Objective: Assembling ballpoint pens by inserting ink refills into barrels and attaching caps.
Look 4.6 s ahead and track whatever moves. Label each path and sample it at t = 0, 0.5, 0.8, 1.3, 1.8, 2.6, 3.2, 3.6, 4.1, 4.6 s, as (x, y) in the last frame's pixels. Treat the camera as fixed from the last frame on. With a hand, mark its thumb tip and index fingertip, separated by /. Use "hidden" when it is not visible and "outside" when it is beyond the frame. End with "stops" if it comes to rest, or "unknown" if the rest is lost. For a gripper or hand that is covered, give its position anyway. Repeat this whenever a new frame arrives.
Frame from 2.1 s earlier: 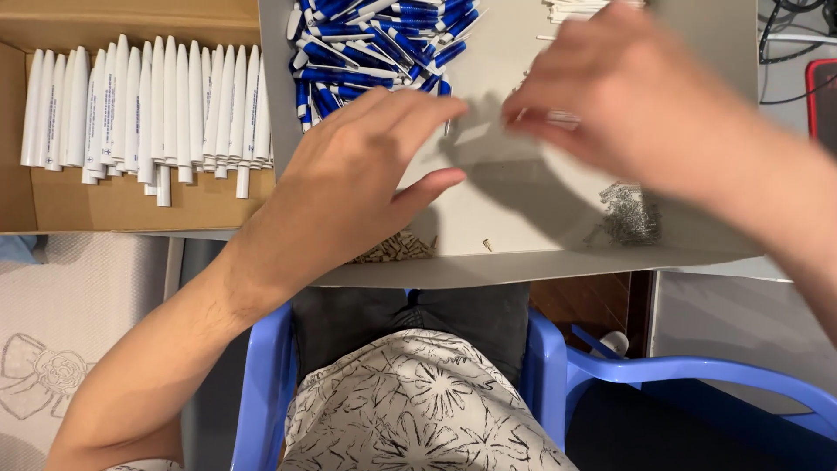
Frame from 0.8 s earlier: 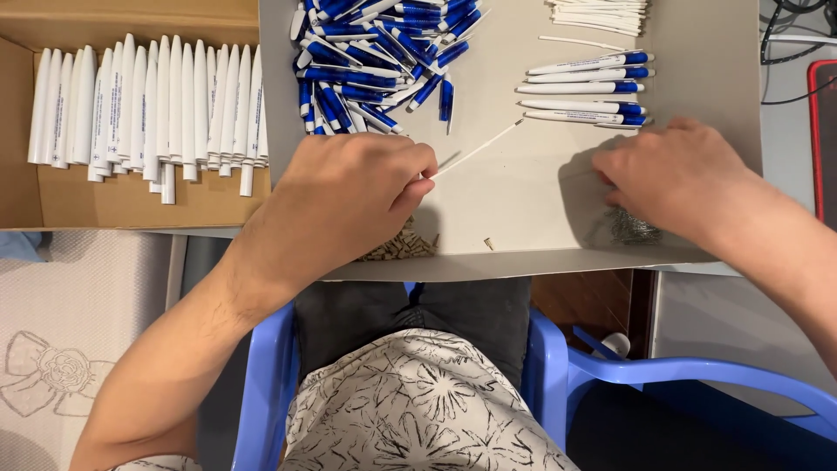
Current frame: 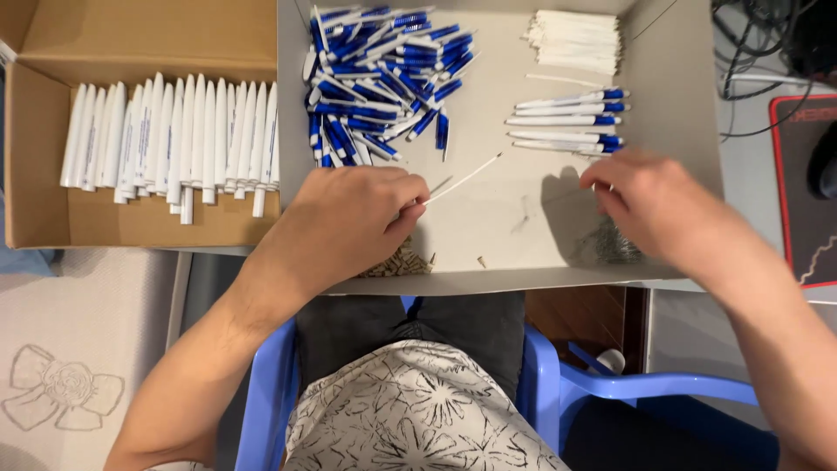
thin white ink refill: (459, 182) (459, 179) (460, 178) (451, 166) (451, 167) (453, 173) (457, 187) (464, 177) (475, 182) (473, 189)
small metal spring: (524, 207) (524, 207) (524, 207) hidden hidden hidden hidden (540, 149) (529, 142) (517, 155)
left hand: (409, 201)/(396, 220) (413, 203)/(416, 210) (410, 204)/(415, 211) (405, 194)/(404, 208) (402, 190)/(401, 210) (403, 194)/(400, 216) (408, 198)/(412, 213) (411, 191)/(413, 197) (406, 188)/(415, 203) (410, 191)/(417, 207)
right hand: (600, 194)/(583, 186) (626, 197)/(598, 194) (619, 221)/(625, 229) (471, 235)/(439, 233) (489, 220)/(472, 221) (560, 232)/(540, 226) (585, 190)/(565, 184) (549, 187)/(539, 192) (535, 177)/(521, 175) (524, 188)/(507, 184)

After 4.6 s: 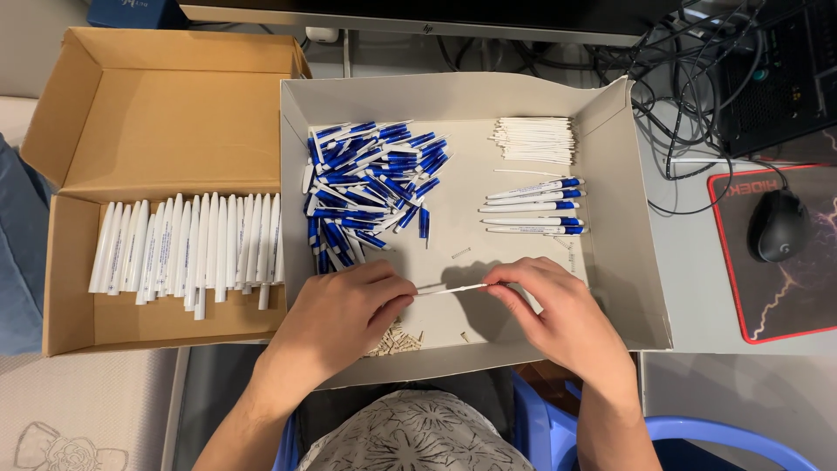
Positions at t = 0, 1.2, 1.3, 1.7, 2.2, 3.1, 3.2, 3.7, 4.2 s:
thin white ink refill: (452, 290) (448, 311) (455, 305) (471, 295) (473, 289) (475, 288) (476, 286) (572, 260) (495, 280)
small metal spring: (481, 285) hidden hidden hidden hidden hidden hidden (539, 299) (442, 310)
left hand: (400, 293)/(406, 305) (431, 317)/(426, 301) (415, 313)/(415, 279) (269, 270)/(260, 253) (269, 299)/(266, 255) (255, 278)/(266, 260) (240, 262)/(253, 244) (422, 304)/(432, 271) (422, 304)/(436, 285)
right hand: (495, 290)/(481, 287) (479, 308)/(478, 321) (481, 304)/(480, 315) (490, 296)/(484, 289) (489, 297)/(480, 297) (491, 298)/(481, 300) (491, 297)/(481, 298) (544, 287)/(545, 280) (462, 290)/(458, 290)

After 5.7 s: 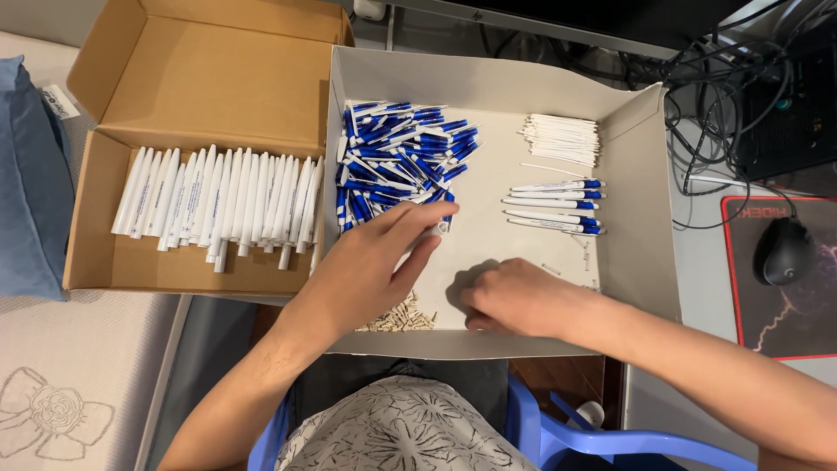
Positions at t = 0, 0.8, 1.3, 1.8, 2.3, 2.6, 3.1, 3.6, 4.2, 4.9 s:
white pen barrel: (421, 239) (422, 243) (429, 247) (430, 256) (431, 265) (432, 270) (432, 270) (425, 274) (423, 274) (439, 256)
blue pen cap with white clip: (447, 209) (461, 207) (477, 204) (476, 264) (468, 273) (466, 266) (470, 264) (466, 264) (466, 263) (498, 243)
left hand: (433, 240)/(457, 213) (422, 246)/(444, 236) (426, 253)/(448, 245) (436, 269)/(456, 259) (457, 279)/(465, 267) (456, 276)/(463, 264) (455, 277)/(460, 265) (450, 275)/(453, 266) (451, 272)/(455, 263) (437, 256)/(481, 216)
right hand: (472, 326)/(484, 311) (479, 243)/(467, 233) (488, 233)/(478, 227) (488, 271)/(470, 263) (483, 285)/(467, 267) (500, 256)/(498, 249) (492, 261)/(494, 260) (486, 257)/(480, 262) (478, 268)/(480, 254) (492, 247)/(479, 229)

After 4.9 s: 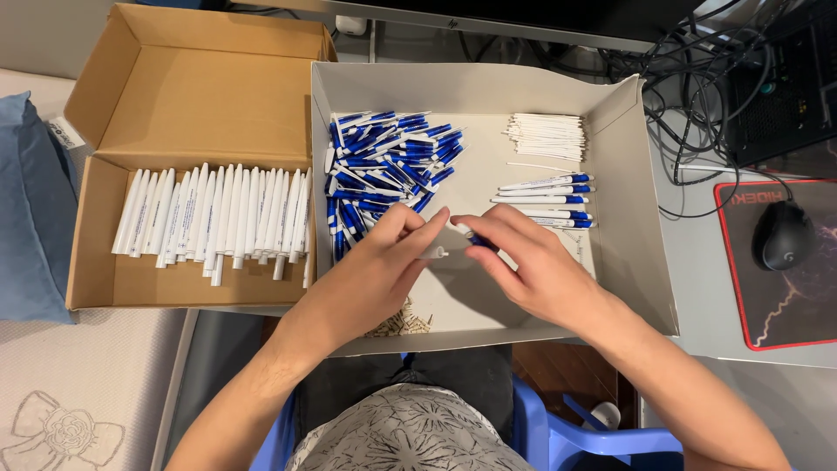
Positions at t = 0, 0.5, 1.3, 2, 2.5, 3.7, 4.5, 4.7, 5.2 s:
white pen barrel: (422, 255) (416, 250) (421, 257) (432, 267) (444, 285) stops
blue pen cap with white clip: (479, 239) (478, 245) (474, 257) (478, 269) (483, 283) (479, 285) stops
left hand: (423, 256)/(460, 213) (422, 257)/(436, 243) (430, 265)/(441, 253) (437, 270)/(451, 269) (446, 295)/(465, 276) (448, 289)/(452, 281) (453, 298)/(456, 287) (453, 299)/(455, 288) (452, 298)/(463, 273)
right hand: (474, 244)/(461, 227) (469, 250)/(467, 235) (462, 260)/(456, 246) (490, 280)/(479, 257) (491, 284)/(486, 288) (475, 296)/(466, 261) (488, 285)/(501, 318) (487, 286)/(497, 321) (482, 290)/(480, 289)

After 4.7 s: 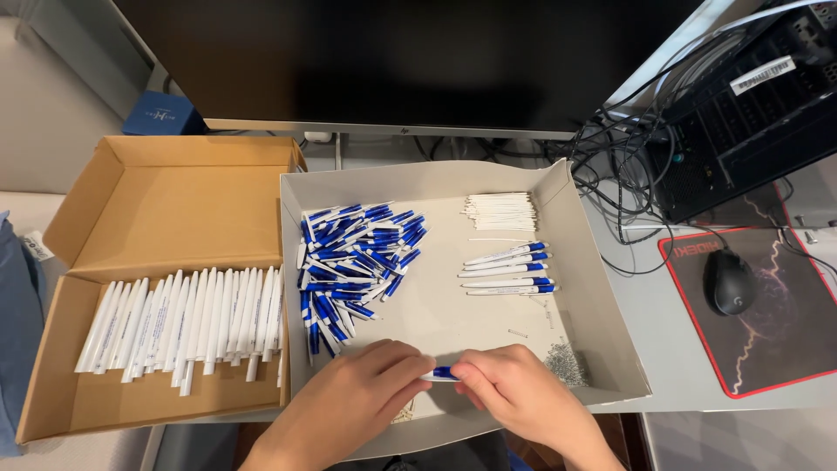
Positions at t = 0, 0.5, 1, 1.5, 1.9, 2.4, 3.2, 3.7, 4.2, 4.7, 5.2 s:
white pen barrel: (418, 374) (415, 369) (415, 369) (414, 372) (413, 373) (412, 371) (410, 366) (406, 356) stops
blue pen cap with white clip: (446, 373) (444, 368) (448, 366) (447, 369) (448, 369) (446, 366) (450, 364) (447, 360) (453, 358) stops
left hand: (424, 384)/(424, 372) (423, 383)/(431, 355) (419, 380)/(424, 365) (422, 382)/(420, 373) (421, 387)/(430, 368) (418, 378)/(428, 365) (409, 374)/(426, 357) (411, 367)/(425, 347) (405, 362)/(420, 351) stops
right hand: (457, 365)/(472, 400) (453, 370)/(452, 368) (451, 373)/(444, 363) (450, 378)/(448, 368) (453, 373)/(480, 388) (454, 366)/(456, 375) (449, 370)/(440, 360) (465, 355)/(477, 389) (463, 350)/(461, 365) (456, 355)/(449, 355) (446, 373)/(448, 355)

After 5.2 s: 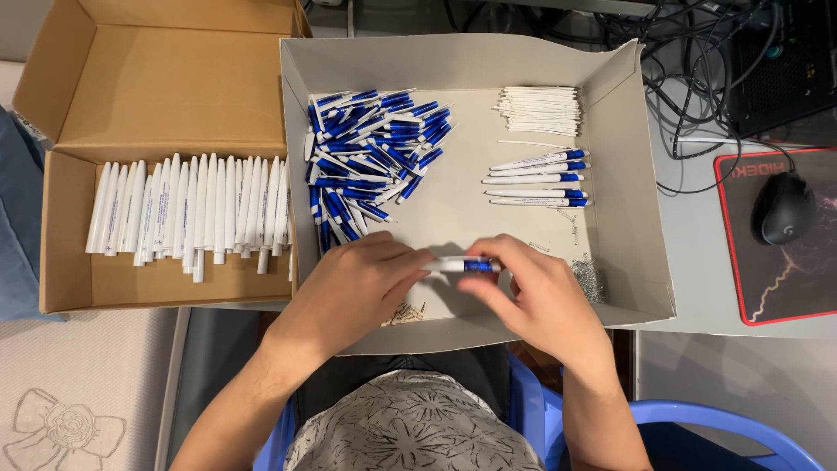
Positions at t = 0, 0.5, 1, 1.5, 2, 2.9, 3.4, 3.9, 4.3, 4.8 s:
white pen barrel: (430, 264) (430, 274) (472, 234) (525, 199) (515, 201) stops
blue pen cap with white clip: (479, 266) (478, 276) (540, 244) (571, 204) stops
thin white ink refill: (531, 143) (531, 143) (531, 143) (531, 143) (527, 144) (435, 272) (422, 259) (428, 261) (427, 258) (435, 259)
small metal spring: (539, 247) (539, 247) (539, 247) (539, 247) (539, 247) hidden hidden (490, 216) (480, 233) (474, 249)
left hand: (419, 271)/(439, 262) (418, 277)/(440, 267) (406, 277)/(419, 216) (401, 305)/(402, 301) (395, 302)/(397, 302) (397, 278)/(402, 285) (382, 269)/(391, 271) (390, 272)/(400, 271) (387, 267)/(398, 271) (385, 267)/(399, 272)
right hand: (465, 283)/(470, 265) (468, 280)/(458, 268) (532, 226)/(539, 215) (574, 173)/(584, 175) (531, 138)/(533, 137) (523, 219)/(522, 218) (536, 243)/(541, 247) (509, 220)/(494, 217) (494, 238)/(478, 233) (478, 248)/(465, 240)

